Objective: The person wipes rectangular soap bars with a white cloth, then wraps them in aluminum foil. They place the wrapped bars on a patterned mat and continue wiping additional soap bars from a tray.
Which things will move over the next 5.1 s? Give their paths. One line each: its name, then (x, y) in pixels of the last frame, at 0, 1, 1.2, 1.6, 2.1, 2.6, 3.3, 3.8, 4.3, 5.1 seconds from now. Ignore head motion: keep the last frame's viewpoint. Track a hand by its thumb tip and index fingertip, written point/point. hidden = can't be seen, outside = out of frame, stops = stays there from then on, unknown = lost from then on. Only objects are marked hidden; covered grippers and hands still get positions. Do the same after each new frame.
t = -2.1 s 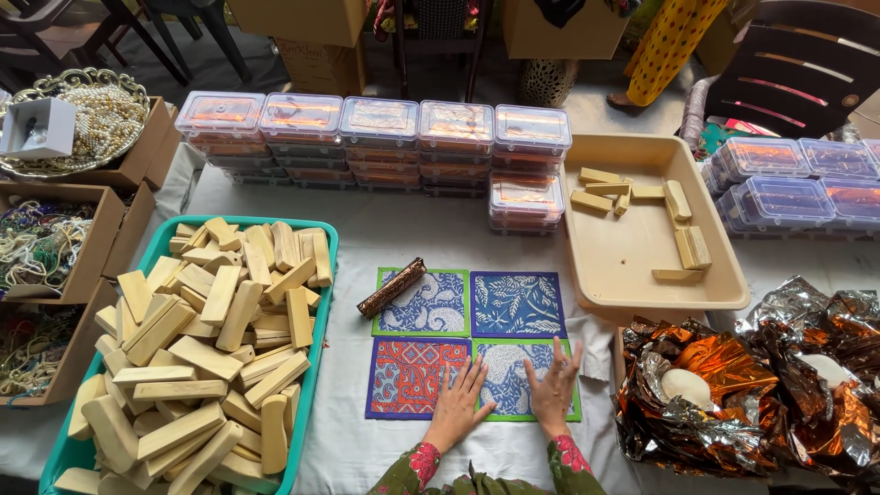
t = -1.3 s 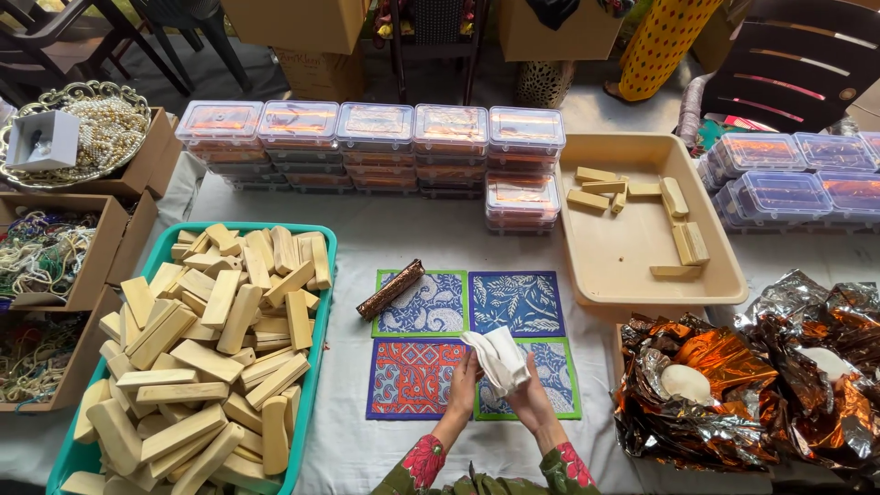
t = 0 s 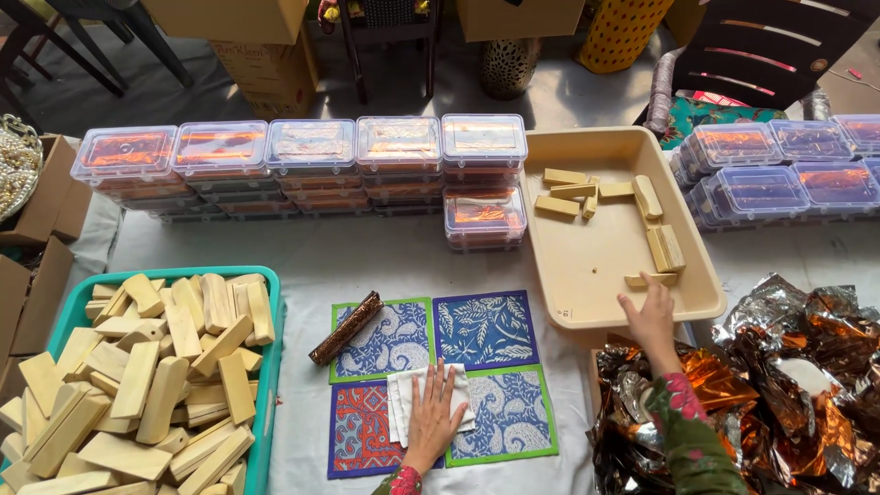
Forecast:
white cloth: (429, 401) (426, 401) (429, 402) (427, 406) (434, 410) (405, 399) (505, 424) (464, 386) (435, 409) (411, 421)
pale yellow soap bar: (657, 250) (641, 256) (633, 267) (596, 291) (533, 350) (430, 420) (433, 400) (439, 403) hidden hidden
pale yellow soap bar: (671, 247) (653, 247) (644, 257) (602, 287) (531, 371) outside outside stops
pale yellow soap bar: (649, 281) (649, 281) (636, 297) (638, 310) (644, 340) stops
left hand: (467, 403)/(449, 365) (461, 410)/(449, 376) (462, 406)/(450, 373) (462, 406)/(450, 373) (447, 395)/(434, 369) (403, 394)/(393, 392) (441, 411)/(435, 391) (449, 421)/(438, 403) (424, 407)/(423, 390) (408, 410)/(404, 381)
right hand: (617, 295)/(644, 272) (634, 267)/(662, 260) (625, 278)/(653, 271) (598, 303)/(623, 282) (541, 365)/(545, 313) (444, 452)/(431, 393) (534, 399)/(497, 373) (479, 366)/(460, 355) (470, 366)/(482, 347) (420, 419)/(417, 380)

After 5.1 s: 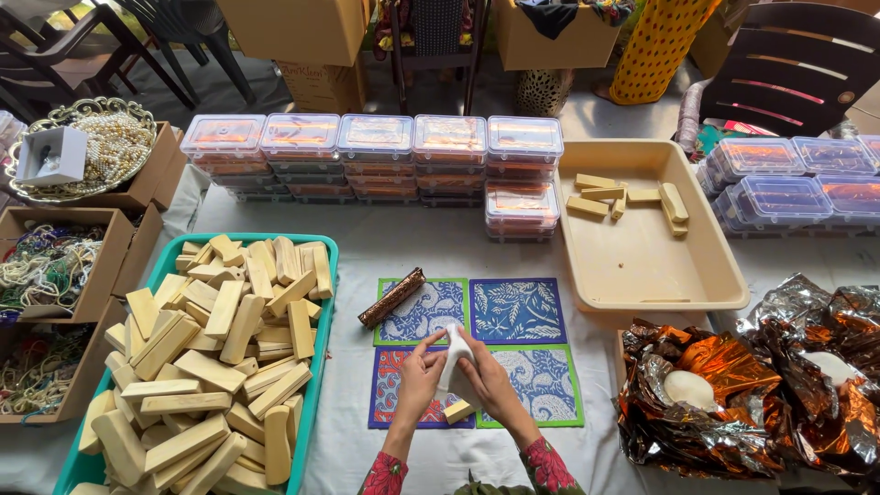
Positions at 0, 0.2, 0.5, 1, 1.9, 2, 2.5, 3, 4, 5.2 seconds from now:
white cloth: (455, 357) (486, 359) (499, 356) (474, 373) (473, 369) (475, 370) (499, 361) stops
pale yellow soap bar: hidden hidden (489, 348) (461, 344) (462, 333) (465, 333) (483, 351) (493, 386) (482, 360) (473, 339)
left hand: (449, 359)/(446, 336) (476, 376)/(462, 341) (492, 395)/(473, 348) (459, 373)/(449, 326) (473, 374)/(445, 335) (470, 377)/(445, 331) (473, 354)/(469, 336) (498, 396)/(490, 372) (471, 362)/(473, 348) (470, 355)/(463, 334)
right hand: (461, 362)/(459, 331) (498, 344)/(485, 332) (507, 347)/(482, 347) (481, 355)/(469, 348) (481, 352)/(471, 341) (479, 352)/(470, 342) (511, 341)/(499, 338) (509, 342)/(492, 341) (507, 344)/(497, 342) (501, 347)/(491, 347)

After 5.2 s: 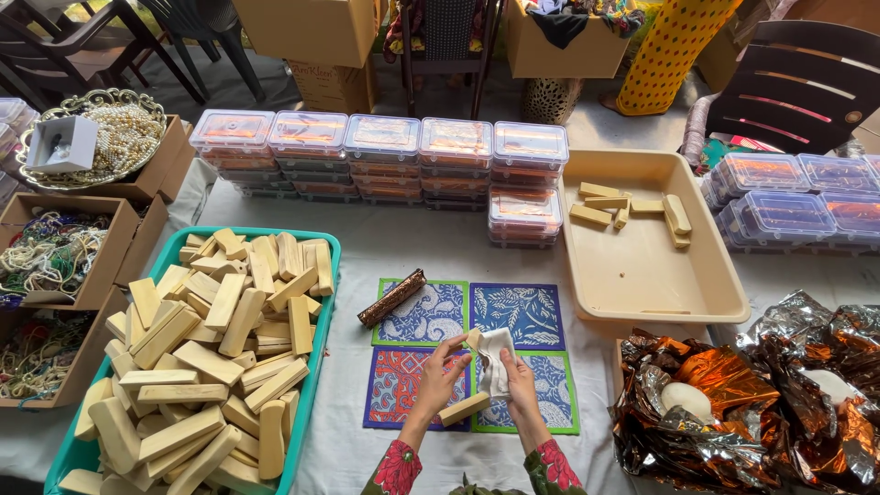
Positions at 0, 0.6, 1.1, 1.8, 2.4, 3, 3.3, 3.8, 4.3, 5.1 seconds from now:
white cloth: (496, 359) (525, 352) (514, 350) (487, 368) (508, 365) (458, 385) (467, 392) (519, 379) (511, 375) (492, 377)
pale yellow soap bar: (474, 341) (516, 378) (507, 379) (474, 337) (494, 399) (460, 344) (455, 354) (491, 380) (502, 391) (464, 365)
left hand: (471, 357)/(465, 336) (503, 389)/(501, 376) (506, 395)/(504, 380) (475, 376)/(446, 332) (485, 407)/(482, 389) (447, 384)/(423, 353) (461, 396)/(436, 357) (481, 381)/(480, 365) (507, 411)/(482, 370) (464, 378)/(456, 349)
right hand: (502, 351)/(492, 350) (531, 348)/(518, 343) (524, 345)/(507, 342) (495, 356)/(485, 353) (519, 360)/(507, 358) (468, 375)/(463, 364) (476, 384)/(473, 374) (528, 369)/(522, 362) (521, 367)/(513, 360) (498, 370)/(492, 366)

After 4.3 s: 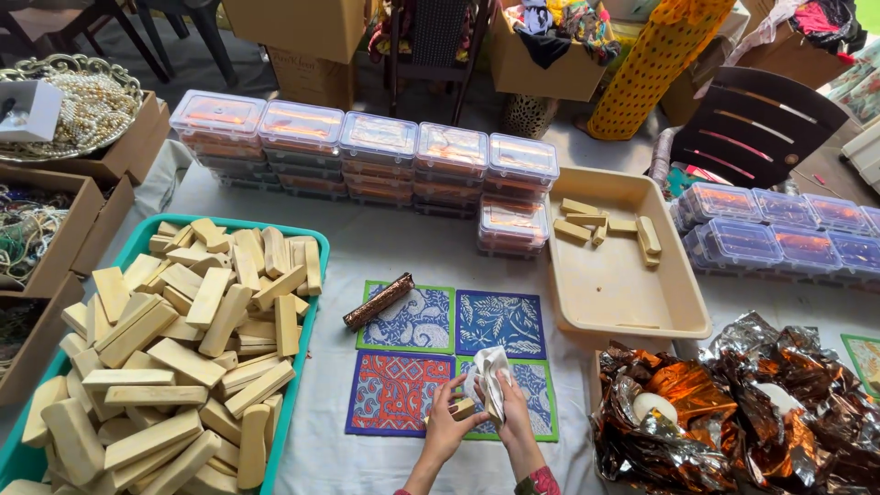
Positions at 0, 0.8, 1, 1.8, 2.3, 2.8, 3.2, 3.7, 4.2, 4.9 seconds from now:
white cloth: (491, 378) (474, 380) (493, 364) (460, 374) (491, 351) (461, 366) (509, 369) (466, 364) (468, 365) (487, 368)
pale yellow soap bar: (484, 393) (448, 368) (472, 384) (451, 343) (485, 384) (457, 337) (460, 355) stops
pale yellow soap bar: (462, 408) (462, 408) (462, 408) (462, 408) (462, 408) (462, 408) (442, 395) (456, 381) (471, 363) (464, 365)
left hand: (489, 413)/(465, 372) (449, 379)/(441, 350) (461, 384)/(463, 373) (452, 377)/(419, 326) (472, 387)/(467, 357) (454, 391)/(431, 354) (435, 402)/(434, 386) (464, 387)/(455, 370) (470, 394)/(468, 375) (444, 363)/(446, 356)
right hand: (501, 370)/(493, 363) (480, 372)/(474, 369) (502, 359)/(494, 354) (465, 368)/(456, 363) (498, 350)/(486, 346) (468, 366)/(470, 350) (529, 364)/(512, 355) (482, 365)/(466, 356) (486, 365)/(473, 355) (487, 361)/(482, 353)

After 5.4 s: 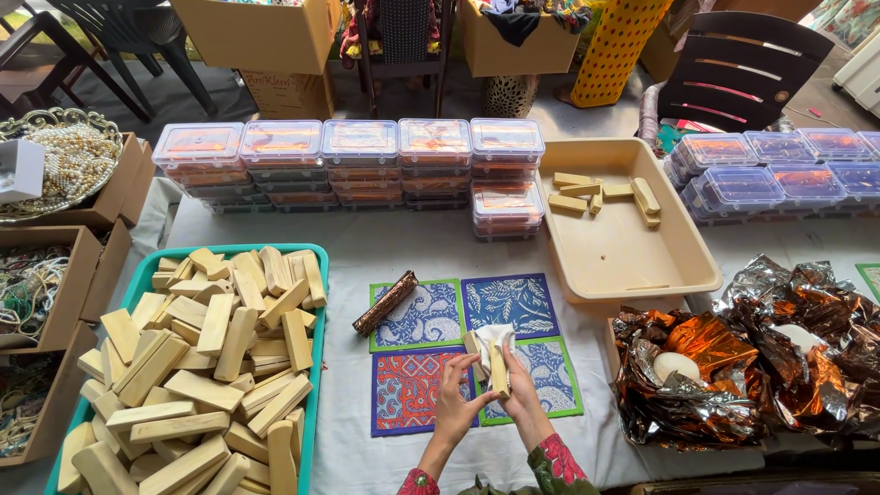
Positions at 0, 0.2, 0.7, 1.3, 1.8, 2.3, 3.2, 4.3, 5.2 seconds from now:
white cloth: (494, 349) (487, 354) (502, 358) (485, 374) (510, 357) (498, 364) (493, 372) (515, 355) (486, 366)
pale yellow soap bar: (498, 371) (490, 370) (500, 364) (453, 366) (501, 375) (492, 372) (488, 371) (509, 388) (459, 368)
left hand: (498, 394)/(477, 354) (490, 393)/(466, 352) (495, 394)/(491, 377) (462, 370)/(438, 340) (496, 400)/(485, 375) (493, 399)/(474, 365) (495, 399)/(469, 363) (503, 410)/(501, 388) (480, 385)/(455, 338)
right hand: (510, 346)/(496, 342) (503, 353)/(488, 346) (514, 346)/(497, 341) (488, 366)/(482, 361) (518, 352)/(502, 350) (502, 357)/(489, 355) (503, 362)/(485, 362) (524, 353)/(507, 354) (485, 370)/(480, 367)

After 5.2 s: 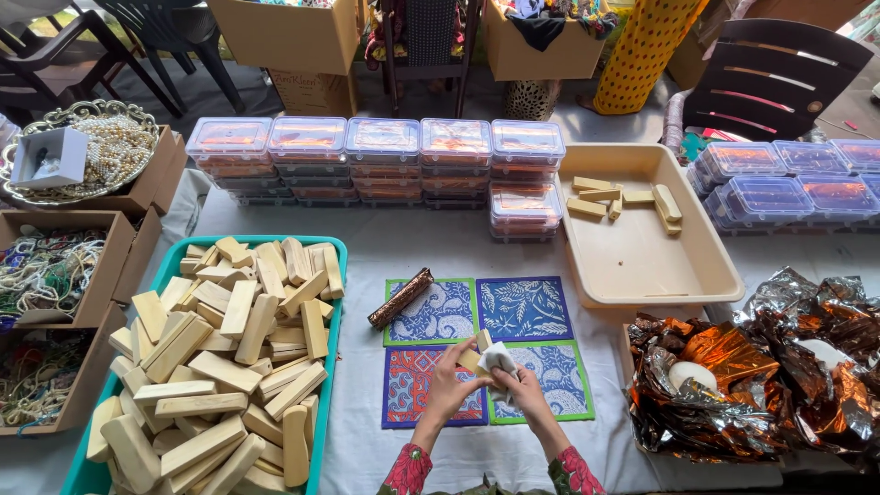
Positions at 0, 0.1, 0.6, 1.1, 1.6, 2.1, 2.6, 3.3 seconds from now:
white cloth: (499, 364) (514, 357) (521, 360) (500, 374) (541, 361) (576, 353) stops
pale yellow soap bar: (484, 342) (484, 342) (484, 342) (484, 342) (484, 342) (488, 347) (467, 356) (489, 343)
pale yellow soap bar: (473, 363) (484, 364) (514, 385) (478, 356) (461, 374) (463, 372) (460, 372) (483, 358)
left hand: (492, 382)/(470, 333) (493, 376)/(472, 344) (517, 409)/(515, 386) (495, 393)/(460, 345) (460, 368)/(456, 363) (461, 365)/(457, 361) (460, 367)/(453, 362) (485, 368)/(478, 349)
right hand: (498, 369)/(493, 365) (507, 359)/(502, 356) (521, 358)/(507, 359) (495, 379)/(493, 369) (542, 369)/(549, 355) (495, 364)/(507, 344) (471, 377)/(472, 355) (496, 379)/(500, 360)

